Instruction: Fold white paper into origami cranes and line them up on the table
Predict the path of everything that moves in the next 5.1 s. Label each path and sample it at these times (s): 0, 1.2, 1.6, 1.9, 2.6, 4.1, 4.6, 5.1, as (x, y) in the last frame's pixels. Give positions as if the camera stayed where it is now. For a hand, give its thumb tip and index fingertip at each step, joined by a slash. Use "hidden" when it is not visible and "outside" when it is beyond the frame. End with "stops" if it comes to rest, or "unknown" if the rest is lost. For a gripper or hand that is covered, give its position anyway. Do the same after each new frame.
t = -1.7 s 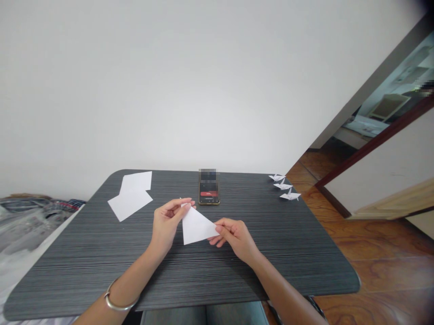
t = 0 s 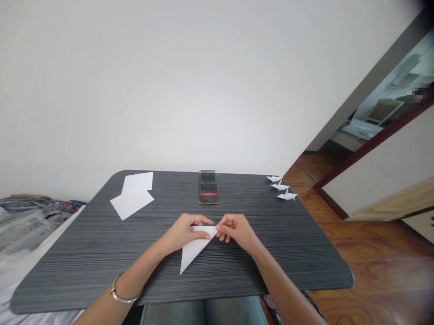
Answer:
white paper folded into a triangle: (194, 245) (212, 258) (211, 257) (211, 254) (210, 249) stops
left hand: (211, 237)/(213, 225) (225, 321)/(226, 276) (224, 315)/(224, 273) (224, 308)/(223, 269) (226, 305)/(222, 263) (228, 302)/(220, 259) (226, 299)/(220, 259) (221, 298)/(220, 258)
right hand: (215, 227)/(218, 230) (234, 259)/(238, 267) (250, 266)/(240, 258) (237, 291)/(222, 269) (233, 283)/(219, 261) (238, 275)/(234, 251) (227, 287)/(218, 260) (226, 282)/(216, 258)

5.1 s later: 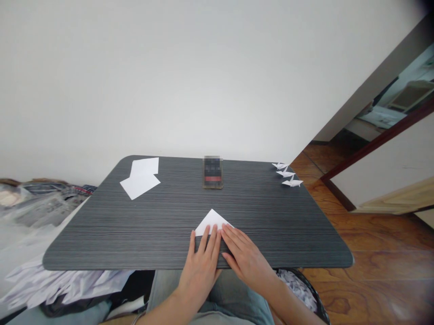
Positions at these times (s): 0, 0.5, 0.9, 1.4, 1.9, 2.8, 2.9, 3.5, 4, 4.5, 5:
left hand: (223, 266)/(222, 233) (218, 265)/(220, 235) (217, 265)/(218, 235) (206, 262)/(209, 236) (190, 263)/(200, 237) (189, 264)/(194, 238) (197, 265)/(204, 240) (225, 279)/(223, 237) (226, 277)/(224, 236) (225, 277)/(222, 236) (205, 275)/(203, 238)
right hand: (228, 253)/(219, 232) (227, 253)/(218, 233) (226, 252)/(218, 233) (227, 252)/(221, 233) (234, 253)/(230, 231) (240, 252)/(236, 232) unknown

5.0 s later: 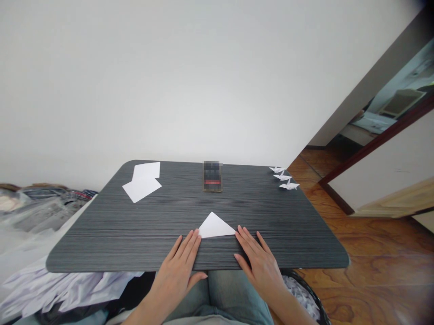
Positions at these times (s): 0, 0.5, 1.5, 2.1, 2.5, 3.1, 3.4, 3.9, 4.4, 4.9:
white paper folded into a triangle: (213, 227) (213, 227) (216, 226) (217, 224) (217, 209) (214, 208) (213, 210) (208, 204) (212, 207) (215, 201)
left hand: (206, 274)/(203, 238) (195, 274)/(193, 241) (214, 242)/(216, 226) (211, 231)/(216, 226) (217, 207)/(214, 209) (217, 198)/(215, 203) (214, 200)/(212, 206) (207, 195)/(206, 201) (211, 197)/(210, 203) (198, 189)/(197, 197)
right hand: (239, 254)/(235, 233) (240, 255)/(236, 233) (240, 254)/(236, 233) (241, 237)/(234, 226) (227, 208)/(223, 212) (222, 199)/(222, 205) (225, 200)/(226, 207) (234, 191)/(233, 196) (225, 197)/(227, 204) (230, 192)/(232, 199)

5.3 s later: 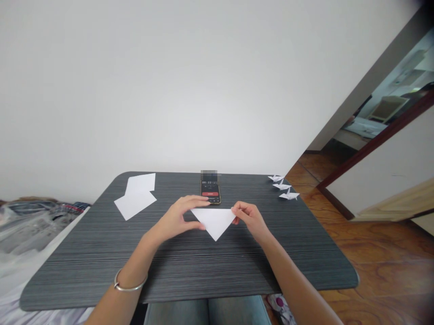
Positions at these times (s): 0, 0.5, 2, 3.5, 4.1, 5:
white paper folded into a triangle: (215, 220) (221, 214) (210, 211) (209, 217) stops
left hand: (205, 227)/(210, 205) (211, 224)/(215, 205) (204, 203)/(202, 191) (209, 210)/(208, 204) (209, 209)/(206, 207) (211, 211)/(211, 209)
right hand: (231, 209)/(233, 216) (232, 214)/(226, 198) (228, 220)/(218, 213) (223, 217)/(221, 219) (227, 208)/(226, 208) (227, 209)/(227, 212)

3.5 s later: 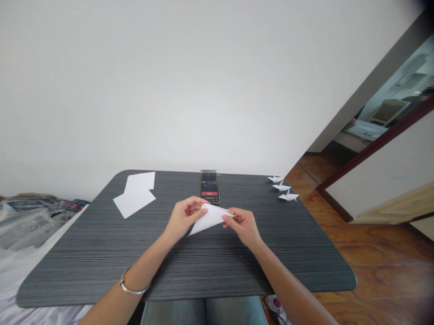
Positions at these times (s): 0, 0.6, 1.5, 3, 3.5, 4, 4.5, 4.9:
left hand: (208, 210)/(208, 204) (208, 209)/(205, 207) (210, 211)/(210, 209) (213, 215)/(213, 213) (212, 214)/(212, 214) (211, 214)/(212, 213) (212, 218)/(209, 213) (212, 215)/(207, 221)
right hand: (222, 217)/(220, 220) (227, 208)/(226, 208) (226, 210)/(226, 213) (233, 206)/(235, 215) (239, 204)/(234, 209) (231, 209)/(231, 212) (233, 207)/(234, 214) (231, 210)/(232, 211)

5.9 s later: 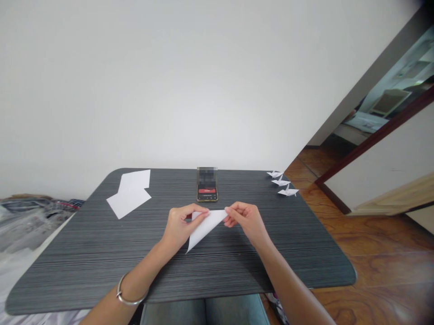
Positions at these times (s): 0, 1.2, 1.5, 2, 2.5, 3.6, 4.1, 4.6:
white paper folded into a triangle: (203, 226) (202, 225) (202, 225) (204, 226) (204, 225) (207, 232) stops
right hand: (225, 208)/(226, 215) (235, 204)/(228, 209) (233, 207)/(229, 210) (232, 206)/(230, 212) (237, 201)/(233, 210) (232, 206)/(230, 214) (228, 209)/(228, 218) (233, 203)/(226, 215)

